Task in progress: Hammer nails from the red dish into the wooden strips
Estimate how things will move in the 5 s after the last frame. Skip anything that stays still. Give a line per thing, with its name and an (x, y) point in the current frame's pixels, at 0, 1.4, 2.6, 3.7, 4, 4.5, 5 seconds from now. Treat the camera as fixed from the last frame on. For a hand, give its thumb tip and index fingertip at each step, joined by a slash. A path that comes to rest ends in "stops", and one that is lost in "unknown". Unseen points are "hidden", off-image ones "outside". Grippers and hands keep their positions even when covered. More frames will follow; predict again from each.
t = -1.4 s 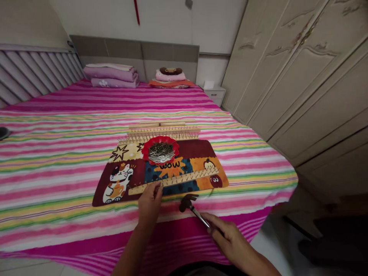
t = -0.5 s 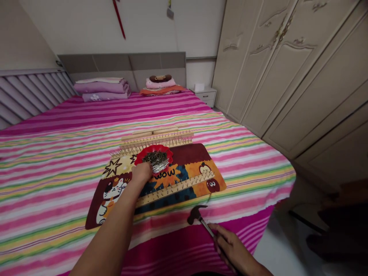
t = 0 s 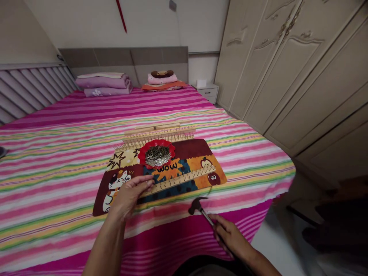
claw hammer: (208, 219) (178, 198) (206, 220) (206, 220) (207, 221) (207, 222) (212, 220)
small metal nail: (153, 181) (157, 189) hidden hidden hidden hidden hidden
small metal nail: hidden hidden hidden (151, 178) (158, 197) (169, 202) (177, 206)
left hand: (152, 181)/(152, 177) (155, 190)/(158, 190) (160, 162)/(161, 162) (150, 180)/(150, 175) (146, 193)/(144, 190) (159, 208)/(160, 207) (179, 213)/(181, 215)
right hand: (213, 224)/(207, 216) (186, 207)/(176, 195) (212, 226)/(204, 220) (211, 225)/(205, 218) (212, 227)/(206, 219) (213, 228)/(206, 219) (217, 224)/(209, 215)

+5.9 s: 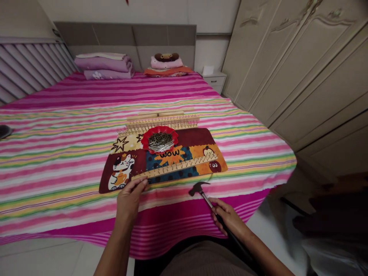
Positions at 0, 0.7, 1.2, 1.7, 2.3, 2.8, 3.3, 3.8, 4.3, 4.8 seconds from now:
claw hammer: (208, 202) (208, 202) (192, 199) (163, 182) (204, 203) stops
small metal nail: (147, 180) (153, 175) (153, 173) (151, 175) hidden hidden hidden hidden hidden hidden
small metal nail: hidden hidden hidden hidden hidden hidden hidden (149, 159) (145, 177) (149, 174)
left hand: (146, 180)/(145, 177) (152, 174)/(151, 173) (153, 173)/(153, 174) (152, 176)/(155, 176) (148, 171)/(149, 169) (162, 150)/(165, 151) (160, 148)/(162, 150) (148, 159)/(148, 157) (146, 176)/(142, 178) (148, 175)/(147, 175)
right hand: (213, 206)/(207, 199) (212, 207)/(207, 199) (199, 206)/(191, 196) (169, 188)/(157, 177) (208, 208)/(202, 201) (210, 206)/(204, 200) (209, 205)/(203, 200) (209, 205)/(204, 200) stops

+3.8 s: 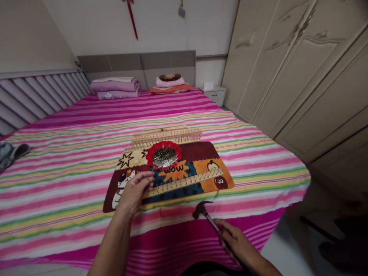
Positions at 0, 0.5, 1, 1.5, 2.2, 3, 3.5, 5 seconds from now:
claw hammer: (213, 223) (213, 224) (212, 226) (169, 200) (204, 226) (211, 225) (211, 225) (174, 208)
small metal nail: (153, 177) (150, 196) (153, 192) (153, 193) hidden hidden hidden hidden
small metal nail: hidden hidden hidden hidden hidden hidden (147, 176) (147, 194)
left hand: (153, 177)/(152, 175) (150, 195)/(146, 197) (152, 193)/(151, 193) (152, 196)/(153, 195) (148, 196)/(146, 193) (161, 165)/(162, 166) (147, 178)/(147, 174) (147, 195)/(148, 195)
right hand: (218, 228)/(212, 221) (218, 229)/(212, 221) (217, 231)/(211, 222) (176, 209)/(165, 195) (211, 236)/(201, 225) (216, 230)/(208, 227) (217, 229)/(210, 223) (183, 218)/(172, 205)

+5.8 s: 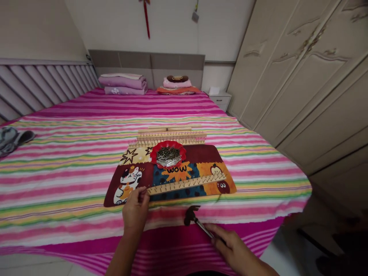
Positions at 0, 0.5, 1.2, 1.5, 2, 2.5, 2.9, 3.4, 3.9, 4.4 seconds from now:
claw hammer: (204, 228) (212, 226) (212, 226) (213, 228) (213, 228) (211, 232) (171, 206) (164, 204) (213, 227) (212, 225)
small metal nail: hidden hidden (166, 160) (140, 185) (142, 193) (145, 191) (145, 193) (145, 193) hidden hidden
left hand: (148, 192)/(146, 189) (168, 164)/(171, 164) (167, 161)/(166, 162) (140, 183)/(137, 184) (143, 191)/(141, 191) (144, 193)/(143, 192) (144, 195)/(145, 194) (144, 195)/(145, 193) (150, 185)/(150, 182) (175, 160)/(176, 161)
right hand: (211, 238)/(201, 226) (218, 232)/(210, 224) (218, 232)/(209, 224) (218, 233)/(212, 224) (218, 233)/(212, 225) (216, 236)/(209, 226) (180, 215)/(167, 203) (173, 214)/(159, 201) (219, 234)/(211, 224) (219, 232)/(211, 225)

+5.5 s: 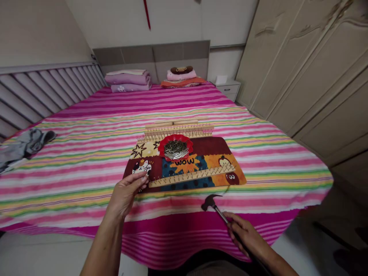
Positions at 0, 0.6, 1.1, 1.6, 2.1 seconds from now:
claw hammer: (222, 216) (222, 217) (219, 220) (167, 189) (170, 200)
small metal nail: (147, 175) (147, 183) (151, 183) stops
left hand: (146, 179)/(145, 173) (147, 182)/(144, 181) (150, 184)/(149, 183) (150, 186)/(151, 185) (150, 186)/(151, 185)
right hand: (227, 221)/(222, 213) (227, 221)/(222, 213) (223, 224)/(216, 214) (175, 197)/(163, 186) (181, 209)/(164, 195)

